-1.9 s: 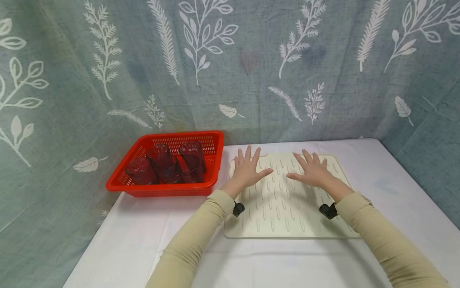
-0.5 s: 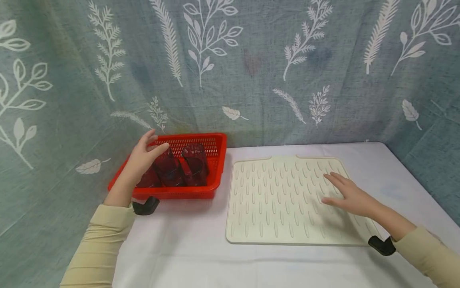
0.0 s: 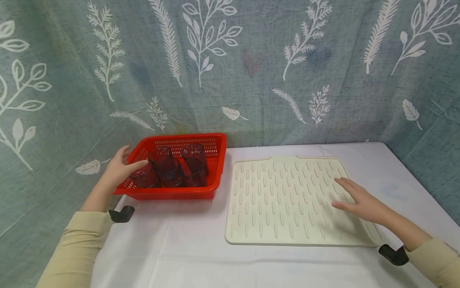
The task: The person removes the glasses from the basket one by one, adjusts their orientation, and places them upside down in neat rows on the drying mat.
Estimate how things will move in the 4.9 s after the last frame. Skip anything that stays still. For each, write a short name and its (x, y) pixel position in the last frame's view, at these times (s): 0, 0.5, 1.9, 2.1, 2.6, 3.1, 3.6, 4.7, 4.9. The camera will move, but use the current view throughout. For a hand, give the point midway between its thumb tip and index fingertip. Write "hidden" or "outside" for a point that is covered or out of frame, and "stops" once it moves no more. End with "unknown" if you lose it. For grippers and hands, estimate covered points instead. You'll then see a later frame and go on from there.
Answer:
smoky blue drinking glass: (144, 176) (144, 176) (145, 174) (145, 174) (130, 167) (123, 152) (138, 138) (184, 145) (191, 147)
left hand: (130, 152) (134, 166) (138, 169) (137, 169) (115, 157) (104, 140) (112, 129) (158, 137) (165, 140)
right hand: (324, 190) (332, 192) (329, 180) (325, 180) (316, 179) (310, 178) (301, 180) (287, 176) (284, 175)

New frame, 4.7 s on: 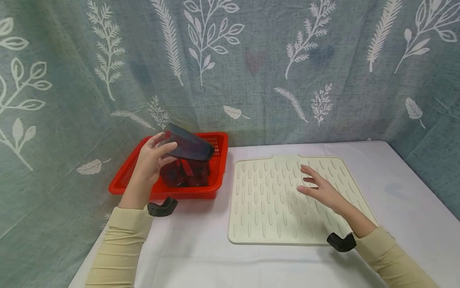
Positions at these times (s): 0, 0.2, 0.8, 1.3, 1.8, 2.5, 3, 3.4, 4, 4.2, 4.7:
smoky blue drinking glass: (188, 145) (195, 147) (223, 154) (249, 159) (259, 164) (260, 166) (265, 167) (268, 168) (271, 170) (273, 169) (283, 167)
left hand: (160, 136) (167, 140) (195, 148) (222, 153) (231, 158) (232, 162) (238, 164) (241, 166) (243, 167) stops
right hand: (290, 175) (288, 175) (282, 176) (282, 175) (280, 171) (272, 163) (271, 161) (271, 161) (273, 165) (276, 166) (286, 162)

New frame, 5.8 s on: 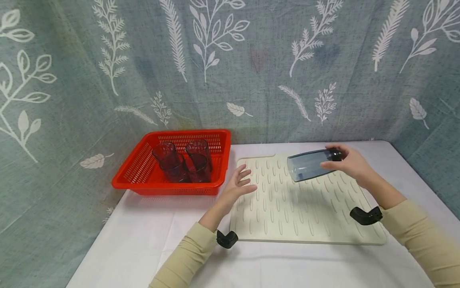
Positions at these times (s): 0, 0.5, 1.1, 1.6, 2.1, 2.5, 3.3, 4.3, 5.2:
smoky blue drinking glass: (313, 163) (321, 160) (328, 157) (332, 155) (335, 157) stops
left hand: (242, 174) (235, 172) (218, 160) (195, 150) (175, 148) (159, 145) unknown
right hand: (314, 155) (318, 149) (324, 146) (325, 144) (325, 147) (324, 148) (319, 149) (329, 144) (335, 148)

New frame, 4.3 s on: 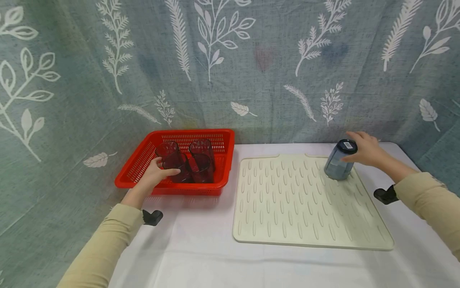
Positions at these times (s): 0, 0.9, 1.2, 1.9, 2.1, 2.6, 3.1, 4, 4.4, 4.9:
smoky blue drinking glass: (177, 169) (177, 169) (178, 168) (176, 167) (174, 167) (167, 158) (163, 146) (187, 130) (212, 130) (236, 134)
left hand: (162, 163) (167, 162) (168, 162) (164, 160) (159, 158) (152, 148) (145, 136) (163, 119) (184, 121) (207, 126)
right hand: (336, 146) (342, 150) (340, 155) (333, 172) (329, 177) (323, 184) (319, 186) (312, 185) (311, 181) (304, 177)

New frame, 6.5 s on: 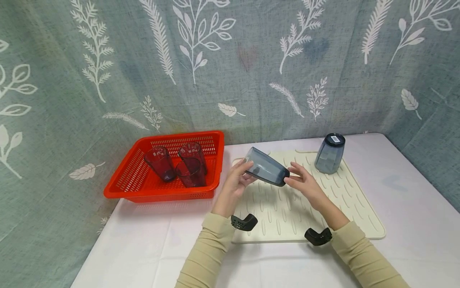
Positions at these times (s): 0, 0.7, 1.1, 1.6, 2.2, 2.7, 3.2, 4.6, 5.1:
smoky blue drinking glass: (267, 167) (273, 169) (273, 169) (274, 168) (275, 164) (275, 163) (280, 159) (292, 155) (290, 154)
left hand: (242, 160) (247, 164) (248, 164) (249, 162) (249, 162) (249, 164) (244, 168) (234, 171) (223, 163)
right hand: (279, 170) (278, 170) (276, 170) (276, 169) (277, 164) (278, 161) (284, 154) (285, 140) (281, 140)

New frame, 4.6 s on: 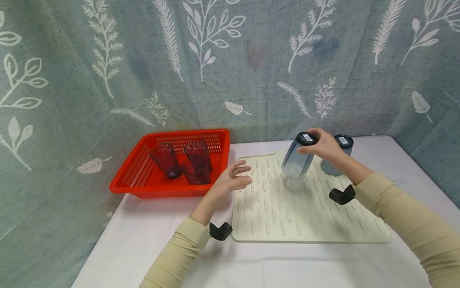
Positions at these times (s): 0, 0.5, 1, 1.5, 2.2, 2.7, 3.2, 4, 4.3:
left hand: (240, 170) (229, 161) (207, 152) (185, 146) (174, 148) (180, 158) (183, 162) stops
right hand: (292, 140) (288, 140) (287, 142) (286, 145) (286, 146) (286, 143) (287, 145) (292, 159) (297, 165)

